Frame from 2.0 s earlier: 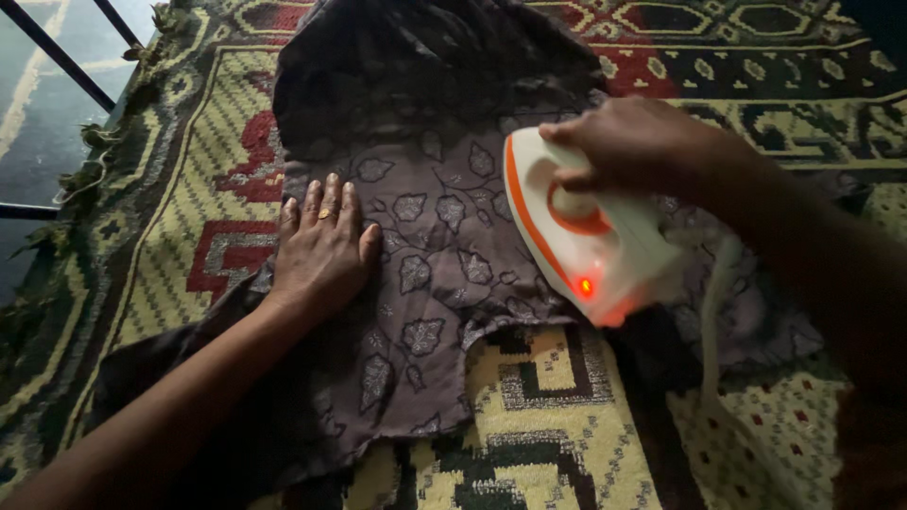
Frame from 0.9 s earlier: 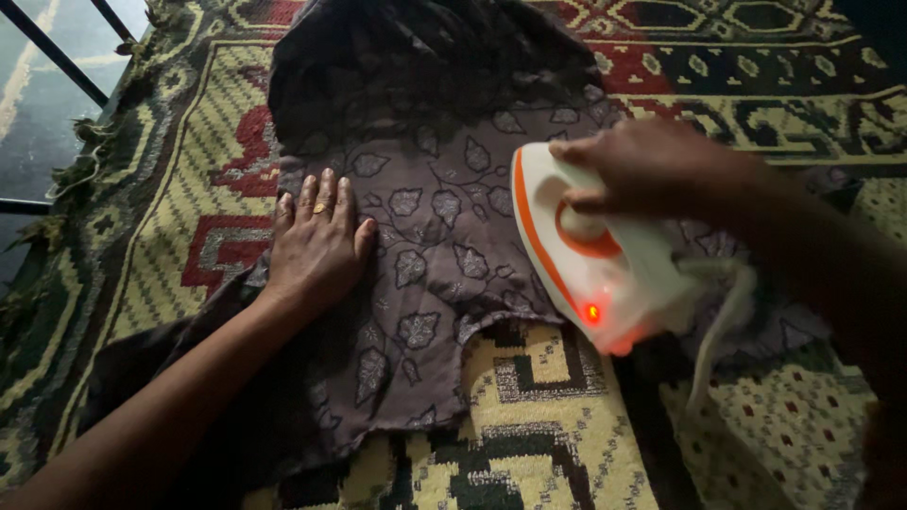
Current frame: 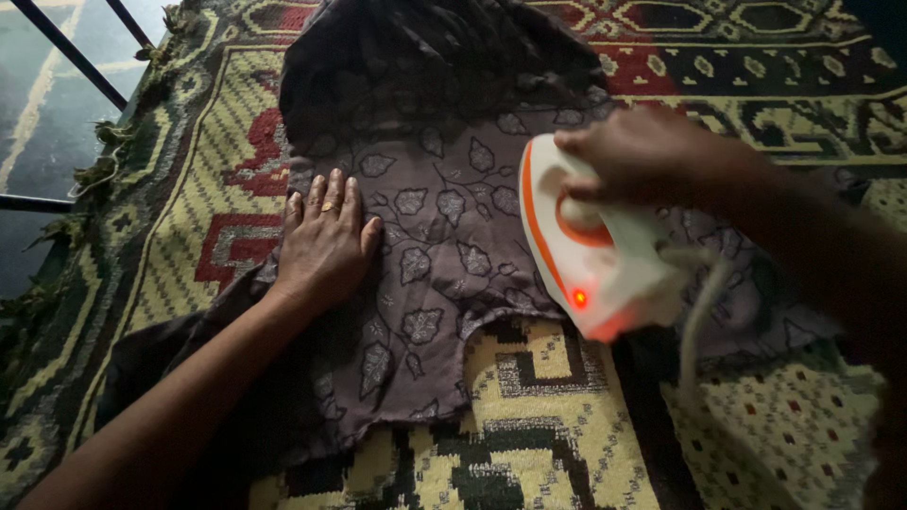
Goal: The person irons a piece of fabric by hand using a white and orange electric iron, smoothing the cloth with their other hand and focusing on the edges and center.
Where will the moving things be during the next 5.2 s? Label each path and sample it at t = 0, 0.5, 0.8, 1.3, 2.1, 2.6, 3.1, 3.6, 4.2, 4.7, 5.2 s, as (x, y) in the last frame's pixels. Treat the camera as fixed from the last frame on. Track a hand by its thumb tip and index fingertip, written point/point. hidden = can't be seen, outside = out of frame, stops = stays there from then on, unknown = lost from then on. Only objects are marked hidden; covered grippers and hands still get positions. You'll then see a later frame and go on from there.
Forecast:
white and orange electric iron: (597, 235) (588, 156) (587, 139) (653, 195) (659, 208) (619, 139) (631, 169) (716, 336) (672, 287) (674, 290) (717, 302)
right hand: (568, 202)/(568, 151) (566, 124)/(558, 76) (568, 95)/(557, 59) (626, 154)/(618, 108) (624, 161)/(645, 132) (603, 89)/(601, 56) (610, 129)/(605, 96) (687, 301)/(660, 223) (639, 261)/(599, 216) (643, 292)/(571, 236) (697, 296)/(639, 263)

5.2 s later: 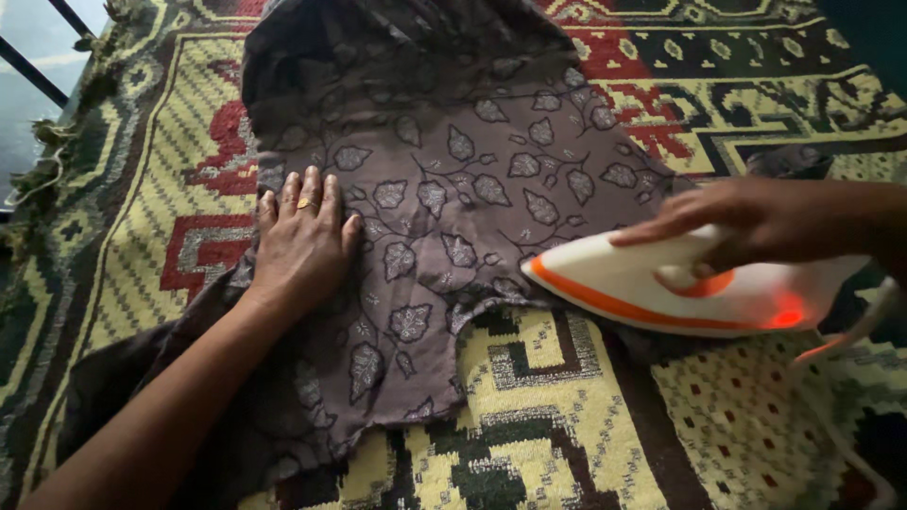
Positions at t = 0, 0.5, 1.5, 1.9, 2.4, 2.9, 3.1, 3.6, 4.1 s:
white and orange electric iron: (694, 280) (628, 281) (720, 315) (729, 308) (642, 167) (685, 226) (638, 171) (593, 119) (615, 158)
right hand: (676, 276)/(617, 246) (626, 290)/(564, 258) (706, 292)/(664, 257) (701, 294)/(676, 220) (615, 125)/(604, 68) (648, 156)/(670, 142) (608, 124)/(611, 89) (576, 80)/(569, 54) (583, 122)/(565, 69)

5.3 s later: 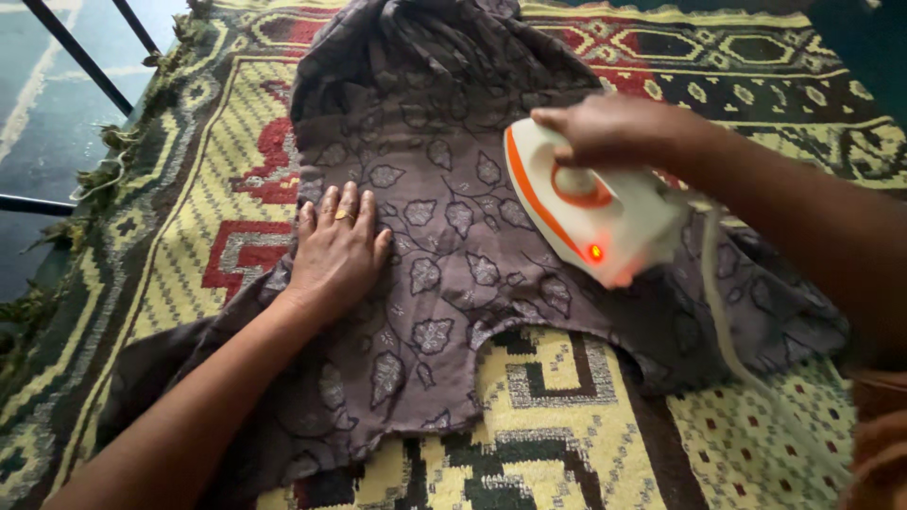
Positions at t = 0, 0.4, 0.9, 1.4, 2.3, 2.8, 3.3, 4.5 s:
white and orange electric iron: (591, 200) (556, 154) (618, 287) (566, 189) (630, 301) (553, 167) (578, 225) (598, 203)
right hand: (557, 164)/(537, 114) (531, 119)/(514, 80) (577, 244)/(561, 178) (534, 152)/(519, 111) (586, 254)/(562, 189) (529, 130)/(513, 96) (549, 181)/(534, 138) (571, 158)/(556, 121)

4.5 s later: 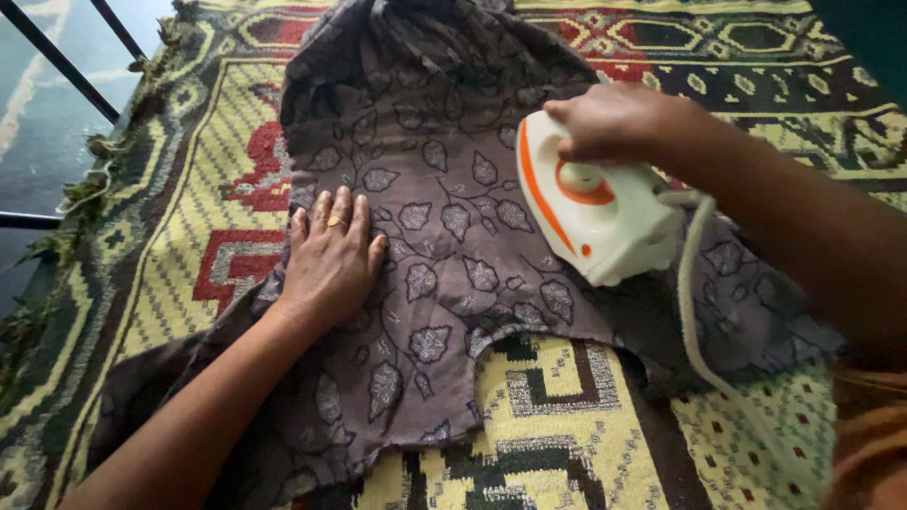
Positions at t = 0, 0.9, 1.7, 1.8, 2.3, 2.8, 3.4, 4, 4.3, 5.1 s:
white and orange electric iron: (595, 197) (709, 291) (617, 172) (625, 197) (652, 286) (405, 308) (397, 364) (414, 278) (418, 422) (378, 346)
left hand: (382, 240)/(357, 195) (377, 241)/(354, 197) (377, 240)/(353, 195) (377, 241)/(356, 195) (376, 249)/(357, 202) (390, 221)/(400, 191) (423, 352)/(407, 246) (434, 236)/(391, 159) (431, 389)/(384, 282) (382, 306)/(344, 230)
right hand: (566, 152)/(549, 113) (670, 240)/(653, 187) (586, 138)/(567, 90) (587, 160)/(566, 109) (621, 218)/(584, 190) (410, 216)/(390, 181) (596, 336)/(569, 284) (608, 334)/(584, 290) (615, 326)/(593, 297) (611, 318)/(592, 292)

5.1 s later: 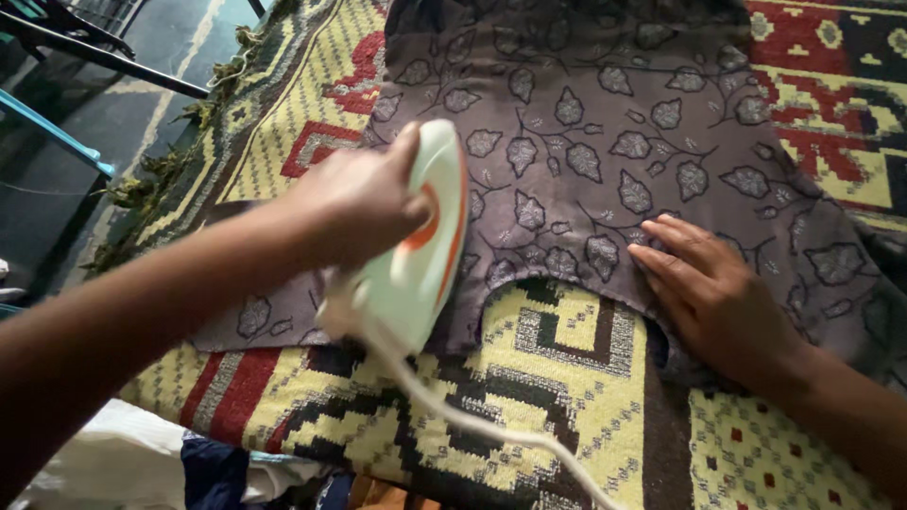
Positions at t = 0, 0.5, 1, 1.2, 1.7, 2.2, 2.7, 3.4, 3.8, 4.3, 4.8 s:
white and orange electric iron: (404, 241) (372, 214) (394, 135) (372, 186) (379, 126) (366, 187) (379, 153) (425, 115) (413, 181) (447, 135) (453, 237)
left hand: (410, 204)/(399, 134) (382, 177)/(363, 137) (410, 92)/(387, 62) (391, 144)/(364, 79) (386, 85)/(362, 59) (382, 148)/(360, 95) (400, 111)/(379, 71) (444, 72)/(428, 30) (436, 152)/(426, 97) (472, 104)/(472, 35) (473, 210)/(468, 123)
right hand: (650, 283)/(635, 251) (649, 286)/(633, 252) (655, 281)/(635, 253) (652, 280)/(634, 252) (635, 290)/(616, 263) (634, 295)/(616, 269) (633, 295)/(617, 270) (636, 296)/(618, 269) (638, 297)/(620, 270) (617, 312)/(624, 238) (667, 193)/(704, 114)

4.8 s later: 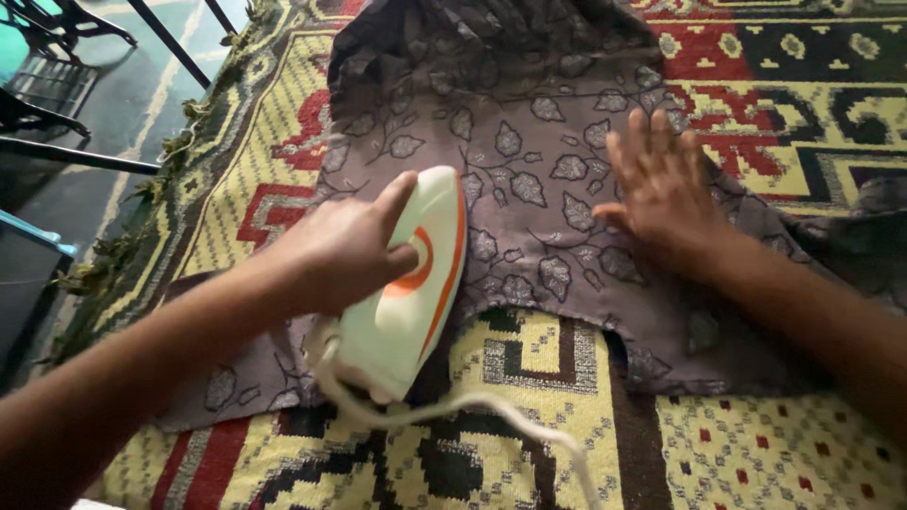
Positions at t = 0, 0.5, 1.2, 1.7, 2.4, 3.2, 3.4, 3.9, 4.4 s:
white and orange electric iron: (398, 282) (442, 181) (437, 237) (451, 195) (439, 220) (449, 279) (507, 271) (381, 294) (386, 296)
left hand: (412, 255)/(399, 174) (465, 142)/(444, 100) (447, 197)/(432, 143) (474, 154)/(458, 102) (452, 194)/(457, 120) (450, 276)/(515, 218) (505, 262)/(575, 223) (411, 288)/(402, 244) (414, 282)/(437, 216)
right hand: (596, 211)/(615, 137) (599, 177)/(619, 118) (616, 175)/(632, 105) (636, 183)/(649, 129) (635, 184)/(646, 133) (641, 165)/(663, 120) (669, 133)/(682, 114) stops

